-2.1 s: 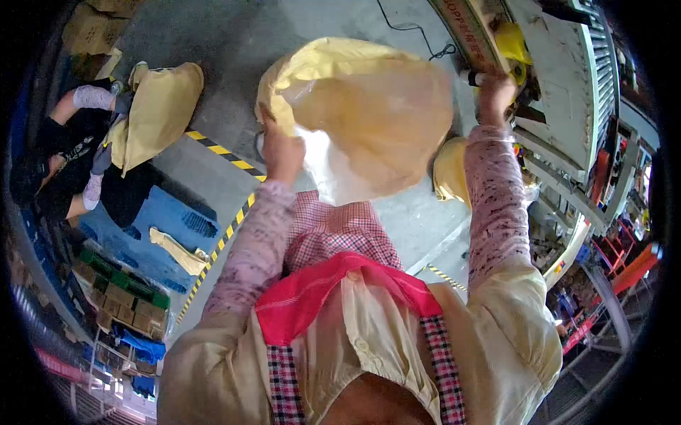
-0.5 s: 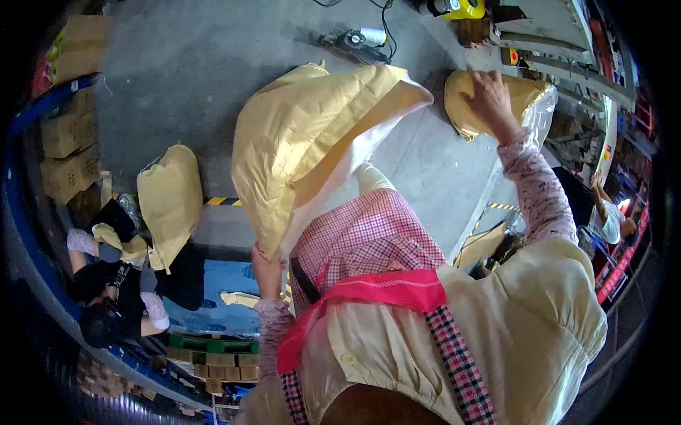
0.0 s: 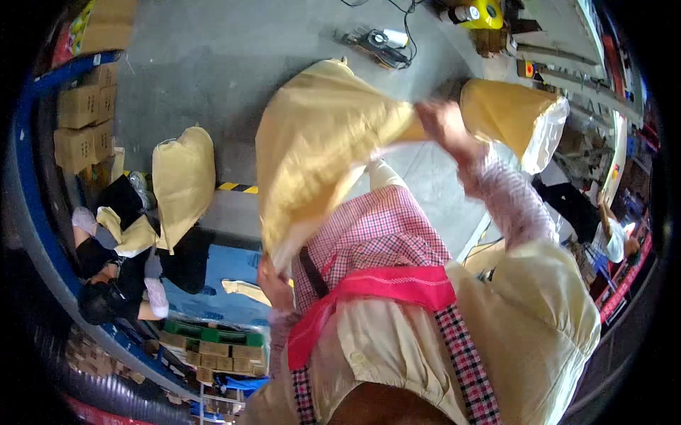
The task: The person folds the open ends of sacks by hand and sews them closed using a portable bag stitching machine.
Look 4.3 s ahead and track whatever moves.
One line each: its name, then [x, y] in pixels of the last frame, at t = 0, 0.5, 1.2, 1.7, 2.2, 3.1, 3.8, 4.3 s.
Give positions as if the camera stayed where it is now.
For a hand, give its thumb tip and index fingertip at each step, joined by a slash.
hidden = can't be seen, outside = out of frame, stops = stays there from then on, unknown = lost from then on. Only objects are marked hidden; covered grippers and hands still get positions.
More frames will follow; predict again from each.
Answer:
yellow woven sack: [321, 143] [328, 157] [325, 152] [312, 152] [318, 150] [324, 158] [312, 125] [299, 144]
left hand: [273, 259]/[266, 247] [274, 260]/[274, 256] [245, 257]/[243, 254] [257, 228]/[238, 213] [259, 207]/[251, 193] [251, 202]/[245, 198] [246, 208]/[236, 203] [244, 221]/[239, 218]
right hand: [422, 110]/[422, 107] [442, 142]/[446, 138] [438, 122]/[426, 108] [457, 119]/[434, 112] [460, 105]/[445, 101] [357, 97]/[351, 90] [372, 98]/[367, 94] [377, 97]/[374, 96]

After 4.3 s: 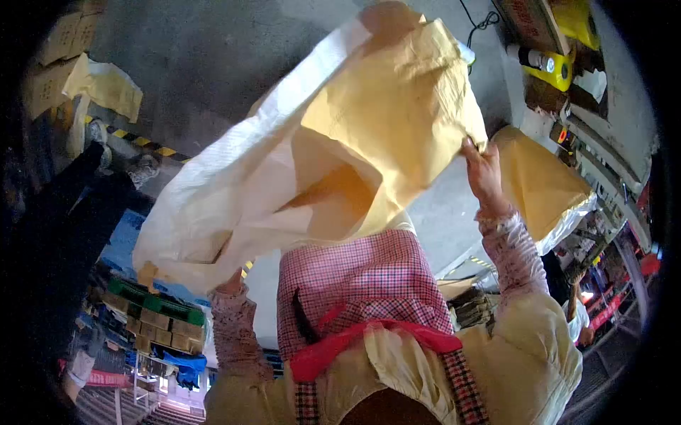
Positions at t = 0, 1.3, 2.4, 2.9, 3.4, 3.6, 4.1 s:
yellow woven sack: [330, 159] [414, 126] [434, 135] [319, 110] [337, 99] [344, 97] [333, 96]
left hand: [217, 235]/[212, 226] [484, 162]/[504, 112] [479, 199]/[487, 193] [169, 228]/[155, 215] [245, 180]/[232, 153] [258, 180]/[249, 151] [221, 158]/[223, 152]
right hand: [465, 140]/[457, 134] [444, 152]/[445, 144] [419, 152]/[416, 138] [431, 123]/[428, 114] [434, 106]/[434, 96] [439, 107]/[439, 97] [459, 132]/[455, 126]

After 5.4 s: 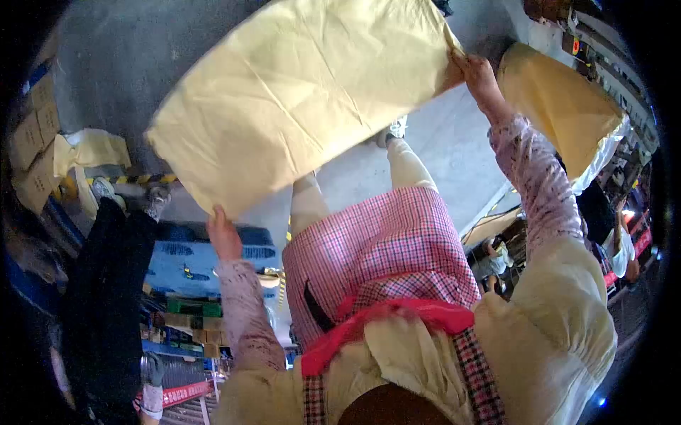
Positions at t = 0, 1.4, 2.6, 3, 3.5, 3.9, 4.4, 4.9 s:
yellow woven sack: [303, 96] [481, 143] [433, 91] [355, 89] [555, 60] [508, 78] [415, 89] [319, 111]
portable bag stitching machine: outside outside outside outside [425, 16] [479, 99] [450, 61] [474, 56]
left hand: [217, 215]/[219, 208] [343, 155]/[347, 140] [234, 215]/[242, 194] [234, 218]/[240, 193] [442, 123]/[441, 88] [442, 86]/[439, 79] [437, 89]/[439, 80] [441, 90]/[450, 84]
right hand: [456, 58]/[455, 66] [373, 158]/[366, 147] [455, 99]/[445, 91] [441, 11]/[443, 1] [468, 32]/[468, 24] [519, 113]/[519, 111] [486, 82]/[490, 88] [483, 88]/[486, 84]

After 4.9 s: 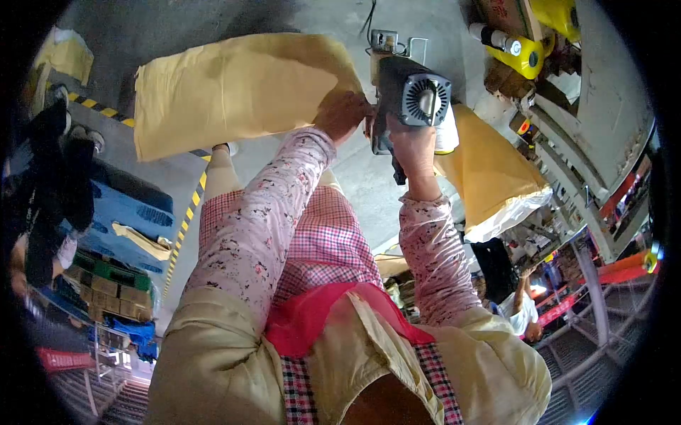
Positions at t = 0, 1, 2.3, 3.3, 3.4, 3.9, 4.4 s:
yellow woven sack: [243, 90] [248, 90] [242, 81] [101, 122] stops
portable bag stitching machine: [411, 101] [400, 102] [225, 122] [126, 143] [112, 152] [97, 158] hidden
left hand: [358, 113]/[369, 110] [346, 112]/[356, 101] [197, 136]/[202, 130] [128, 169]/[123, 159] [140, 190]/[135, 180] [186, 206]/[182, 196] [178, 178]/[174, 165]
right hand: [390, 116]/[396, 115] [387, 113]/[393, 115] [230, 132]/[243, 126] [141, 144]/[144, 142] [126, 150]/[130, 147] [119, 171]/[122, 166] outside/[498, 383]

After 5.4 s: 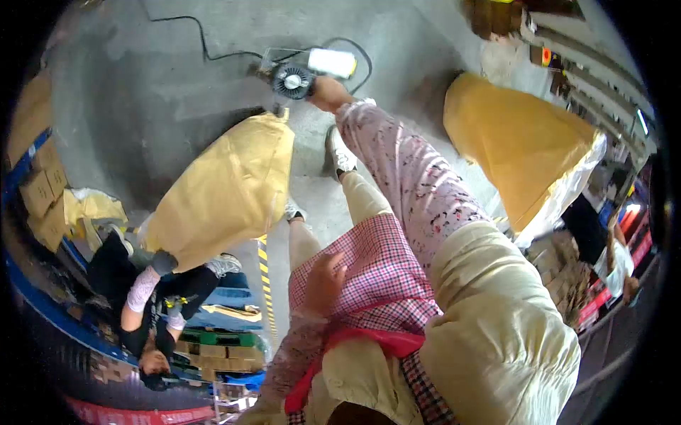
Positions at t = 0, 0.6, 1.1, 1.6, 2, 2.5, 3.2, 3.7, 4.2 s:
yellow woven sack: [521, 149] [521, 149] [524, 151] [495, 175] [498, 256] [324, 242] [321, 233] [330, 218] [299, 261]
portable bag stitching machine: [298, 76] [329, 77] stops
left hand: [341, 266]/[338, 253] [371, 262]/[371, 245] [519, 246]/[507, 239] [505, 249]/[498, 240] [475, 385]/[470, 362] [273, 352]/[249, 341] [262, 358]/[245, 349] [244, 354]/[231, 342] [236, 355]/[222, 341]
right hand: [307, 95]/[311, 87] [526, 217]/[538, 207] [603, 147]/[610, 145] [548, 224]/[552, 215] [579, 309]/[580, 303] [436, 314]/[433, 304] [281, 305]/[283, 276] [275, 198]/[269, 179] [300, 291]/[286, 281]

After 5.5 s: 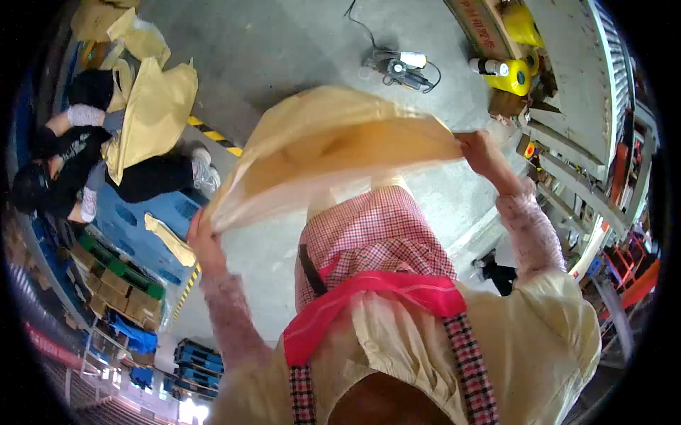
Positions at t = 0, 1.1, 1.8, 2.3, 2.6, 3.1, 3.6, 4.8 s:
yellow woven sack: [335, 149] [353, 155] [408, 145] [388, 138] [344, 167] [323, 174] [329, 172] [331, 172]
left hand: [212, 217]/[213, 207] [215, 234]/[214, 222] [402, 175]/[412, 162] [389, 164]/[394, 153] [222, 179]/[218, 164] [262, 167]/[260, 154] [259, 168]/[261, 158] [224, 170]/[229, 172]
right hand: [455, 145]/[444, 139] [452, 177]/[444, 163] [444, 166]/[447, 150] [393, 143]/[388, 131] [412, 148]/[400, 139] [426, 133]/[422, 127] [421, 143]/[422, 136] unknown

